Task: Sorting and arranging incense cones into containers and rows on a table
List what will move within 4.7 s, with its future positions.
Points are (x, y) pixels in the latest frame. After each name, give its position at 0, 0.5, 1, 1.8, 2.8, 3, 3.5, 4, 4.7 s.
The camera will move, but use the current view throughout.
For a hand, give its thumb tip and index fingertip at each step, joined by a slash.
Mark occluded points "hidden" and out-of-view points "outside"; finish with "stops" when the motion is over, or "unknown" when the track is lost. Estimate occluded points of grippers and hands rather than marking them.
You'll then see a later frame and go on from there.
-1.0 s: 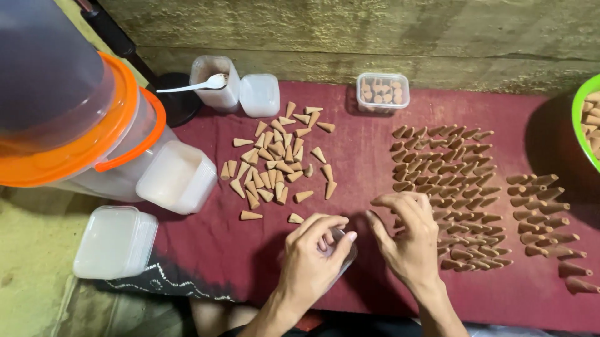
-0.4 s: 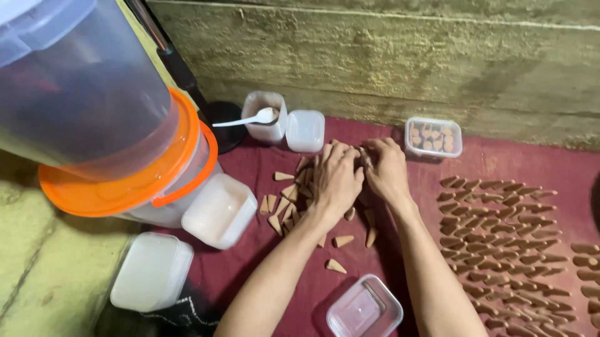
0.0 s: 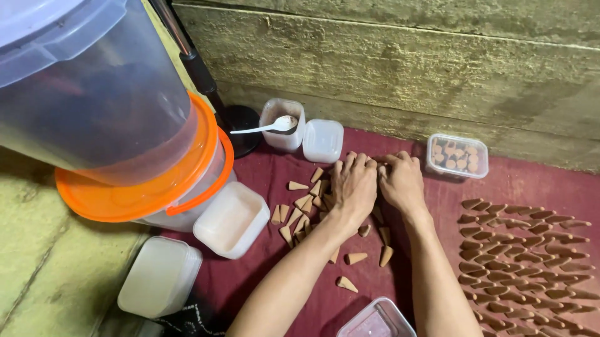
tan incense cone: hidden hidden hidden (389, 313) outside outside outside stops
tan incense cone: hidden (375, 161) (376, 159) (407, 297) outside outside outside stops
left hand: (368, 182)/(371, 169) (367, 182)/(371, 175) (369, 178)/(376, 168) (398, 323)/(392, 306) outside outside outside stops
right hand: (382, 169)/(378, 166) (377, 164)/(379, 159) (380, 164)/(381, 158) (421, 308)/(416, 295) outside outside outside outside outside

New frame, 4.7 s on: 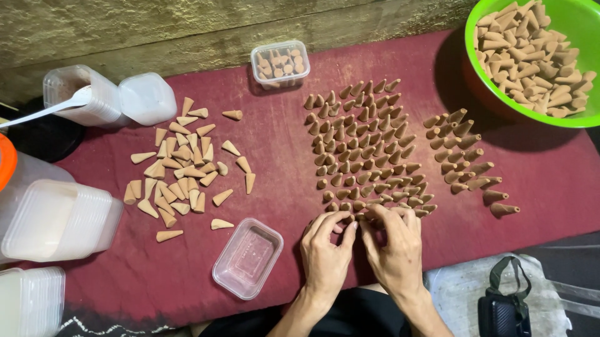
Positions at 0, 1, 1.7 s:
left hand: (352, 224)/(350, 214) (341, 278)/(336, 272) (157, 220)/(133, 199)
right hand: (362, 223)/(369, 212) (343, 237)/(353, 221) (219, 187)/(220, 172)

